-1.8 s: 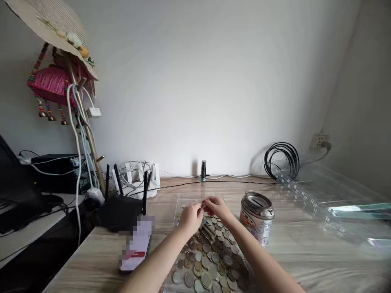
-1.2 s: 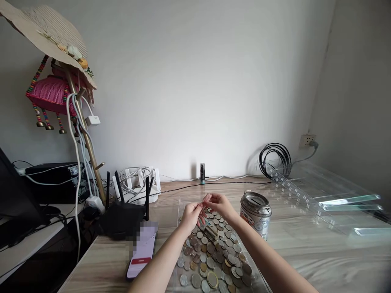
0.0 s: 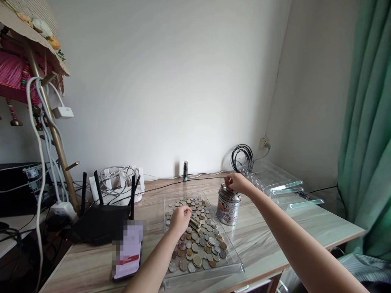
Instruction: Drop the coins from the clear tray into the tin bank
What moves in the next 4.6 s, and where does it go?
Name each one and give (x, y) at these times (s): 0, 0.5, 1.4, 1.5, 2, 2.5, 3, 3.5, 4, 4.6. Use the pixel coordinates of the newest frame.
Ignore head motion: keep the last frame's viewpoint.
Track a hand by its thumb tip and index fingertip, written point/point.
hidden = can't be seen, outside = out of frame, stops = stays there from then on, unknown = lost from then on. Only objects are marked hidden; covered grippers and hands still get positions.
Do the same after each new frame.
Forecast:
folded green banknote: (195, 221) (195, 221) (188, 212) (188, 211) (188, 206) (186, 205) (187, 204) (193, 205) (198, 199) (229, 179)
left hand: (190, 210)/(193, 213) (190, 211)/(194, 214) (184, 214)/(187, 207) (183, 213)/(185, 205) (184, 203)/(180, 200) (185, 203)/(182, 199) (190, 204)/(191, 208) (194, 204)/(195, 212) (196, 206)/(197, 212) (193, 210)/(195, 213)
right hand: (231, 186)/(228, 187) (227, 186)/(228, 191) (191, 213)/(191, 216) (189, 213)/(190, 213) (194, 210)/(189, 206) (192, 209)/(187, 209) (191, 209)/(189, 210) (194, 200)/(196, 205) (196, 200)/(197, 202) (232, 185)/(231, 185)

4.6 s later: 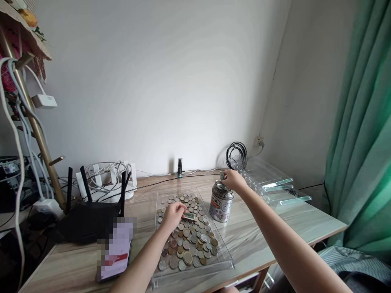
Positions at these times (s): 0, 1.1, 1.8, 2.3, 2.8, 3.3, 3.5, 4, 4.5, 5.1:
folded olive banknote: (189, 217) (189, 217) (183, 206) (186, 204) (216, 177) (221, 183) stops
right hand: (225, 182)/(224, 182) (224, 181)/(220, 182) (190, 205)/(189, 207) (188, 204)/(189, 203) (216, 180)/(216, 177) (225, 184)/(222, 181) (225, 184)/(222, 182) (225, 183)/(221, 181) (221, 185)/(222, 183) (222, 189)/(220, 186)

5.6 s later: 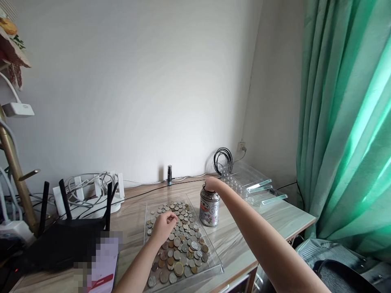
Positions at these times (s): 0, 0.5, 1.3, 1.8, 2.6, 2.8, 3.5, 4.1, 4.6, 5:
handful of coins: hidden hidden hidden hidden hidden (179, 258) (177, 238) (161, 226) (162, 225) (167, 225)
left hand: (177, 218)/(178, 221) (175, 217)/(178, 220) (168, 216)/(172, 213) (179, 274)/(182, 247) (180, 280)/(185, 275) (188, 260)/(188, 259) (184, 226)/(185, 234) (163, 216)/(163, 217) (163, 215)/(165, 215) (166, 216)/(170, 214)
right hand: (204, 189)/(204, 186) (209, 189)/(206, 184) (192, 209)/(189, 205) (192, 265)/(182, 243) (206, 264)/(196, 265) (207, 265)/(199, 266) (198, 256)/(198, 256) (196, 272)/(190, 255) (195, 270)/(186, 265) (192, 267)/(189, 263)

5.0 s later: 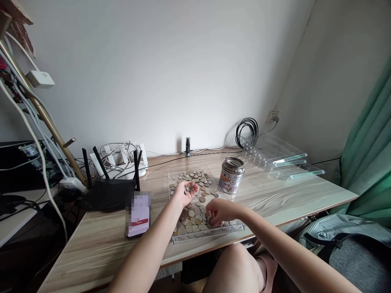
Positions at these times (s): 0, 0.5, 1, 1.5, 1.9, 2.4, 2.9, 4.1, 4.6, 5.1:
handful of coins: (189, 190) (192, 189) (193, 191) (193, 193) stops
left hand: (188, 182)/(192, 181) (193, 184)/(197, 183) (196, 186)/(200, 185) (199, 181)/(200, 188) (197, 177)/(201, 191) (199, 185)/(202, 190) (203, 187)/(205, 190) (201, 185)/(204, 188) (202, 181)/(203, 187) (199, 189)/(201, 187)
right hand: (214, 223)/(211, 220) (194, 183)/(194, 186) (221, 159)/(219, 160) (233, 161)/(230, 160) (196, 185)/(196, 187) (219, 164)/(217, 165) (235, 159)/(233, 160) (228, 160)/(226, 159) (203, 179)/(201, 181) (240, 163)/(234, 161)

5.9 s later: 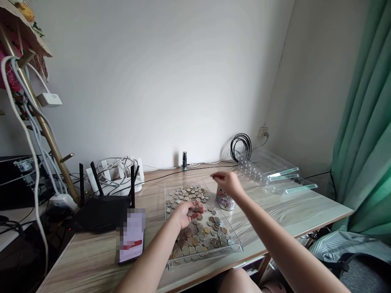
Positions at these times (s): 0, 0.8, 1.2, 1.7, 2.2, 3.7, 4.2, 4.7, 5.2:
left hand: (196, 207)/(200, 204) (194, 204)/(196, 198) (192, 205)/(194, 200) (194, 196)/(196, 200) (193, 199)/(194, 197) (185, 190)/(195, 194) (185, 190)/(195, 194) (175, 187)/(188, 186) (181, 187)/(189, 187)
right hand: (214, 177)/(210, 177) (197, 204)/(198, 205) (215, 176)/(212, 178) (223, 172)/(221, 172) (201, 181)/(198, 181) (214, 174)/(212, 175) (232, 175)/(230, 175) (189, 207)/(186, 208) (233, 172)/(230, 173)

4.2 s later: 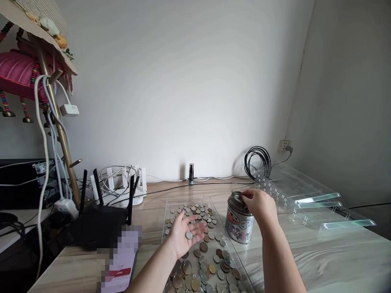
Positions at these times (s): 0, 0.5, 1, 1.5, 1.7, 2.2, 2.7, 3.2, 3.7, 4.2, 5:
left hand: (186, 209)/(198, 216) (175, 204)/(190, 204) (181, 205)/(191, 206) (182, 208)/(188, 209) (181, 209)/(187, 210) (191, 225)/(190, 214) (204, 255)/(195, 232) (199, 272)/(186, 244) (192, 283)/(193, 257) (193, 290)/(196, 273) (194, 273)/(191, 264)
right hand: (244, 196)/(242, 196) (187, 233)/(184, 233) (245, 193)/(242, 193) (243, 195)/(240, 196) (245, 197)/(241, 198) (189, 211)/(192, 203) (191, 236)/(192, 220) outside/(199, 253) (207, 290)/(197, 263) outside (203, 257)/(205, 254)

